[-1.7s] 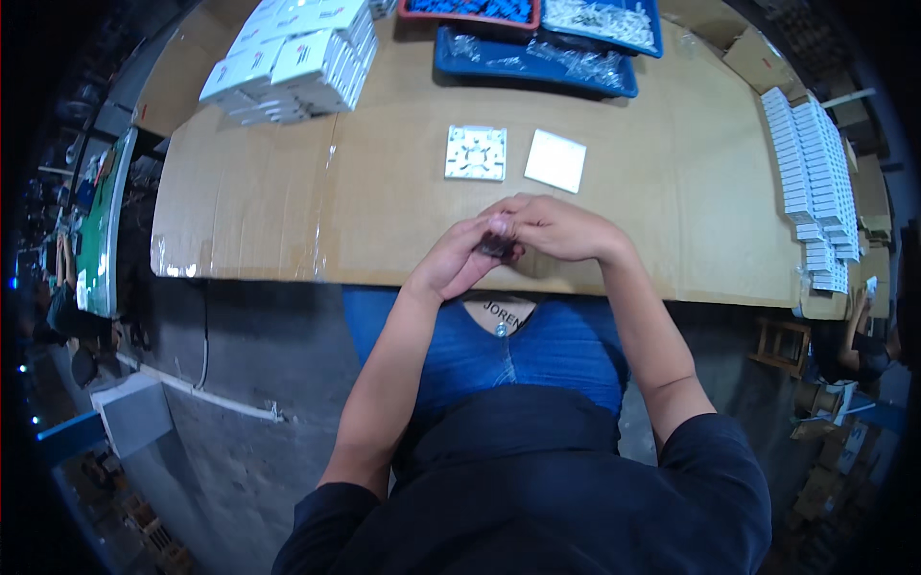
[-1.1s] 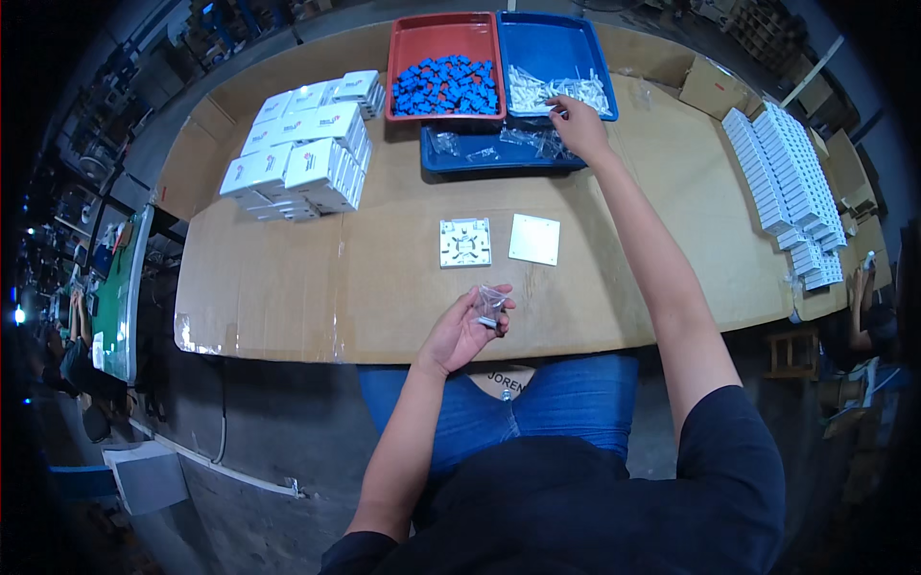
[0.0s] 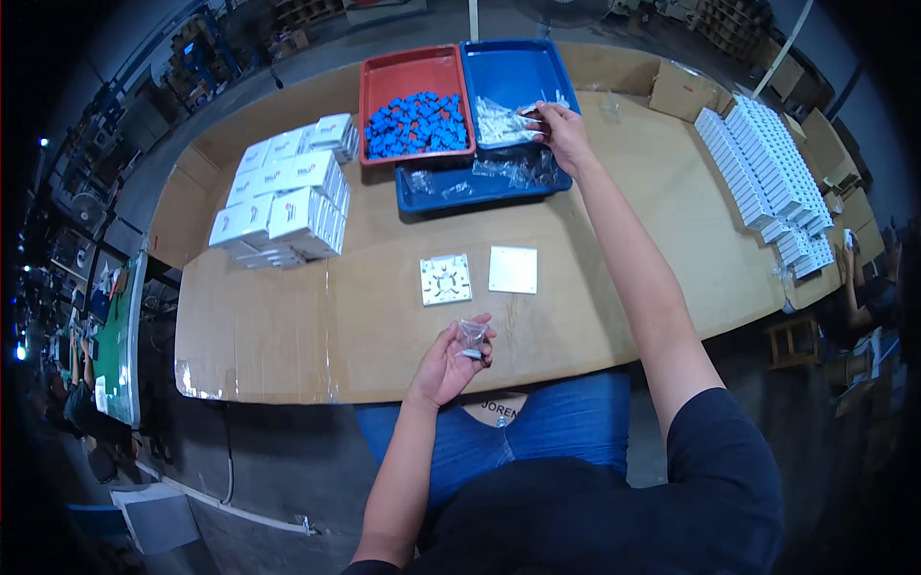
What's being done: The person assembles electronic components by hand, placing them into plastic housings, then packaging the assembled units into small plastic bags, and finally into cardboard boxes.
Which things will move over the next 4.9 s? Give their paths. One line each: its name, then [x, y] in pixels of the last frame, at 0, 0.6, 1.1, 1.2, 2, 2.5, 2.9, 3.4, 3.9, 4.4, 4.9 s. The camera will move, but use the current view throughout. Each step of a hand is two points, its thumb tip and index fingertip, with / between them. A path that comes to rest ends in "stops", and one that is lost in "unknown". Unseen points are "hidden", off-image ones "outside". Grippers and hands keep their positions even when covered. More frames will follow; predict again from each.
white plastic wall plug: [530, 111] [508, 304] [481, 322] [485, 334] hidden hidden hidden hidden hidden hidden hidden
left hand: [452, 322]/[486, 317] [454, 318]/[489, 314] [461, 321]/[490, 321] [461, 321]/[491, 322] [476, 337]/[493, 320] [462, 322]/[490, 319] [459, 325]/[488, 319] [452, 320]/[488, 317] stops
right hand: [538, 105]/[529, 110] [513, 295]/[506, 291] [491, 317]/[487, 313] [490, 323]/[486, 319] [480, 320]/[473, 324] [474, 323]/[470, 332] [480, 313]/[471, 318] [550, 111]/[544, 105] [539, 113]/[530, 110] [542, 102]/[545, 96] [546, 117]/[537, 109]

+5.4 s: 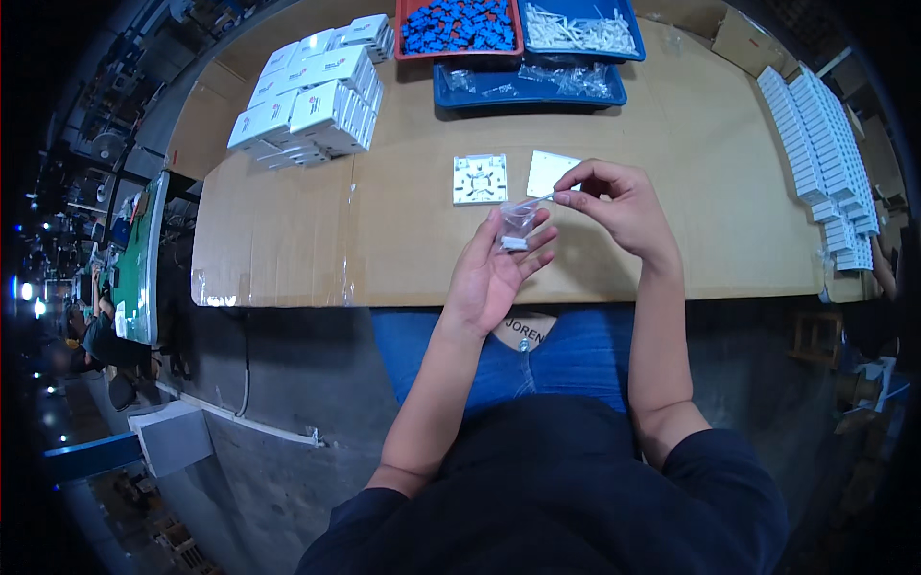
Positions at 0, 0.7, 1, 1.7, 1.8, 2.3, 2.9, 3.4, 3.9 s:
small clear plastic parts bag: [517, 226] [529, 248] [533, 240] [518, 241] [518, 241] [516, 236] [514, 237] [516, 239] [520, 243]
left hand: [489, 211]/[529, 204] [513, 225]/[542, 225] [513, 227]/[544, 228] [504, 230]/[504, 221] [504, 230]/[504, 220] [499, 228]/[501, 220] [498, 228]/[500, 221] [498, 231]/[501, 226] [507, 235]/[504, 228]
right hand: [563, 194]/[561, 186] [541, 231]/[537, 229] [544, 235]/[543, 233] [526, 229]/[526, 214] [527, 228]/[526, 216] [527, 226]/[527, 219] [531, 224]/[530, 218] [530, 228]/[529, 221] [524, 234]/[522, 225]

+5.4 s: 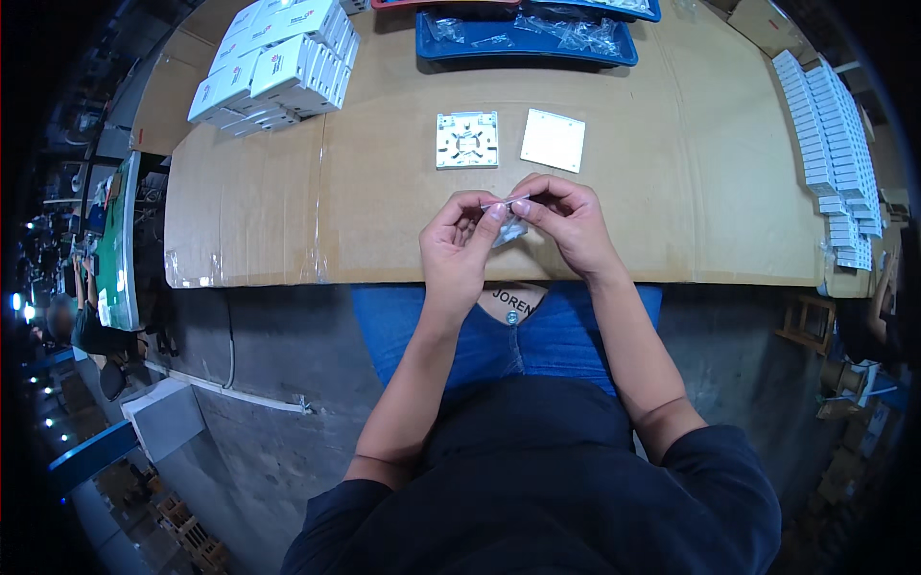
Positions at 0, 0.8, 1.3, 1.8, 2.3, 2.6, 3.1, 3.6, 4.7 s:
small clear plastic parts bag: [509, 224] [498, 219] [504, 205] [498, 210] [498, 205] [486, 208] [488, 204] [478, 208] [492, 209]
left hand: [499, 211]/[498, 198] [462, 199]/[490, 204] [475, 210]/[480, 204] [487, 221]/[477, 191] [484, 220]/[479, 193] [482, 220]/[474, 195] [480, 217]/[471, 191] [489, 220]/[476, 194] [472, 218]/[467, 199]
right hand: [517, 207]/[512, 200] [519, 207]/[515, 206] [532, 191]/[516, 159] [502, 230]/[491, 177] [504, 221]/[497, 177] [502, 224]/[496, 179] [499, 222]/[492, 183] [502, 220]/[491, 212] [499, 222]/[489, 196]

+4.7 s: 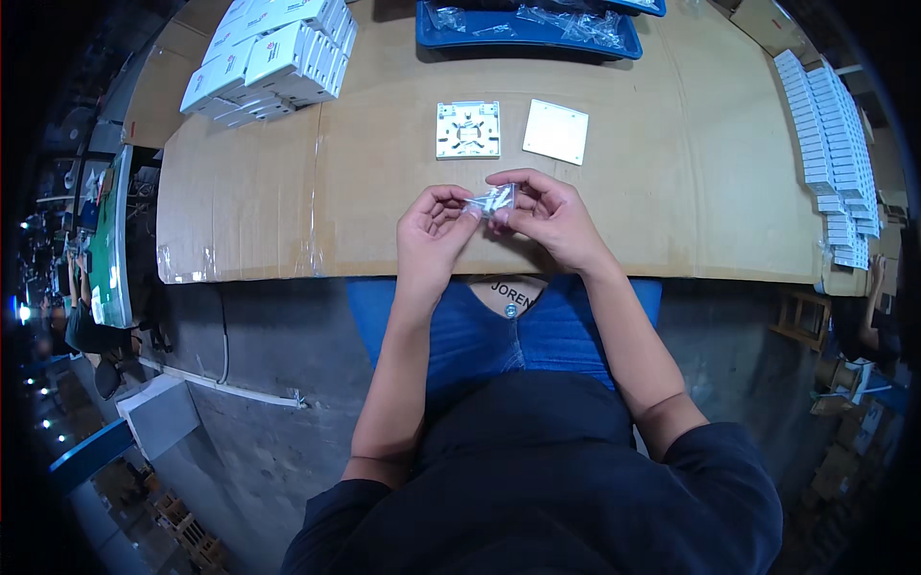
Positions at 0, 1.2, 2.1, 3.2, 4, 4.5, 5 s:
small clear plastic parts bag: [494, 201] [485, 203] [481, 207] [465, 134] [460, 127] [465, 124] [458, 100]
white square housing base: [468, 129] [468, 129] [468, 129] [468, 129] [468, 129] [471, 137] [484, 138]
left hand: [472, 210]/[468, 190] [478, 209]/[463, 174] [482, 224]/[478, 196] [451, 136]/[452, 128] [452, 161]/[452, 140] [462, 173]/[458, 153] [478, 170]/[457, 116]
right hand: [501, 214]/[490, 187] [502, 207]/[491, 185] [507, 212]/[500, 189] [490, 135]/[490, 126] [491, 136]/[493, 131] [502, 146]/[498, 144] outside

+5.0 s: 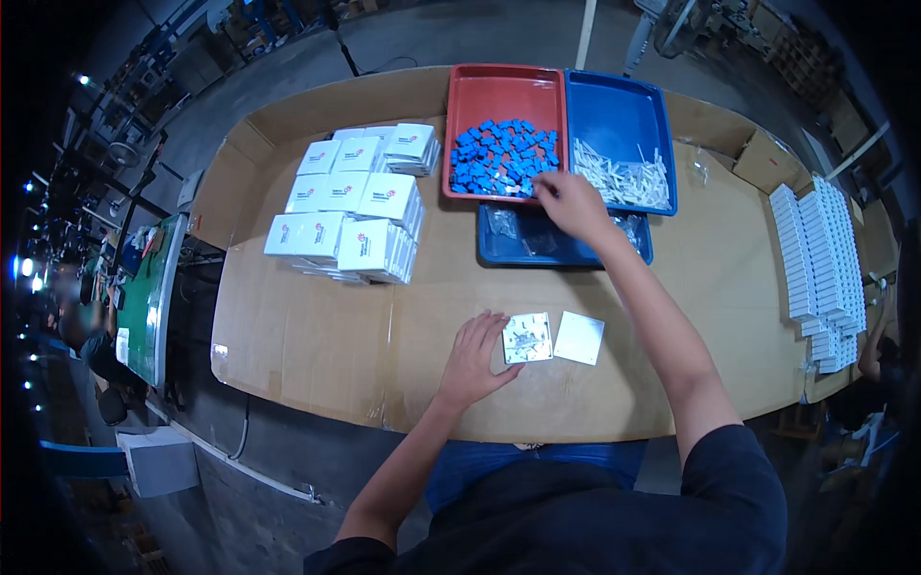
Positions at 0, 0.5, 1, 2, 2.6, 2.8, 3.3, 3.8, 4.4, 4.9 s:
white square housing base: [527, 338] [527, 338] [527, 338] [527, 338] [515, 347] [514, 348] [511, 337] [510, 326] [520, 327] [523, 340]
white square lid with logo: [578, 338] [578, 338] [578, 338] [578, 338] [578, 338] [578, 338] [578, 338] [577, 343] [587, 336] [594, 328]
small blue connector: hidden hidden [598, 138] [548, 316] [506, 328] [505, 328] [504, 316] [530, 320] [538, 318] [544, 325]
left hand: [518, 363]/[506, 321] [520, 363]/[506, 322] [518, 362]/[504, 322] [518, 366]/[497, 320] [518, 367]/[497, 318] [518, 369]/[497, 318] [510, 366]/[495, 320] [505, 358]/[488, 306] [518, 358]/[507, 297] [534, 371]/[510, 302]
right hand: [538, 189]/[535, 185] [486, 129]/[495, 122] [590, 156]/[604, 152] [551, 328]/[549, 299] [512, 337]/[508, 321] [511, 339]/[508, 324] [530, 342]/[525, 321] [582, 360]/[582, 337] [587, 348]/[594, 318] [594, 349]/[598, 310]

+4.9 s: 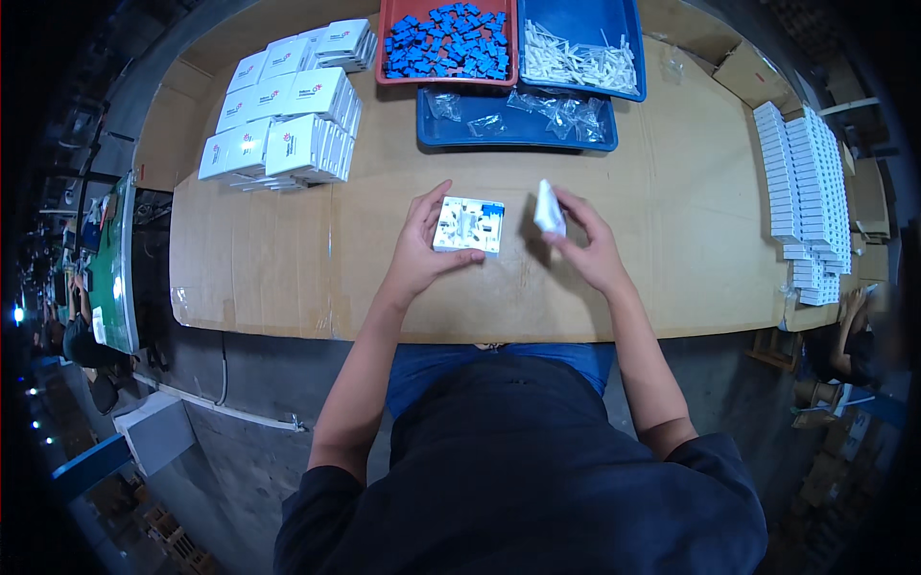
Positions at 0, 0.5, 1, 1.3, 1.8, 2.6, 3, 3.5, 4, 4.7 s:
small clear plastic parts bag: [468, 224] [496, 239] [489, 243] [494, 245] [495, 251] [493, 259] [492, 262] [489, 265] hidden hidden
white square housing base: [469, 227] [494, 245] [488, 248] [494, 252] [498, 253] [495, 262] [494, 264] [491, 268] [482, 282] [500, 253]
white square lid with logo: [548, 211] [569, 182] [531, 203] [513, 214] [499, 228] [491, 232] [489, 233] [487, 244] [489, 268] [505, 261]
small blue connector: [492, 210] [525, 245] [511, 270] [517, 271] [522, 270] [517, 277] [516, 280] [515, 281] hidden hidden
left hand: [483, 261]/[452, 187] [511, 264]/[480, 196] [457, 224]/[510, 214] [461, 223]/[512, 212] [468, 227]/[512, 213] [471, 233]/[504, 223] [475, 237]/[507, 227] [467, 236]/[502, 229] [452, 232]/[503, 227] [502, 259]/[508, 225]
right hand: [550, 236]/[554, 193] [613, 164]/[554, 140] [549, 185]/[511, 177] [524, 205]/[497, 191] [506, 232]/[486, 218] [492, 234]/[482, 241] [490, 234]/[490, 258] [489, 249]/[478, 246] [493, 298]/[475, 239] [533, 247]/[522, 223]

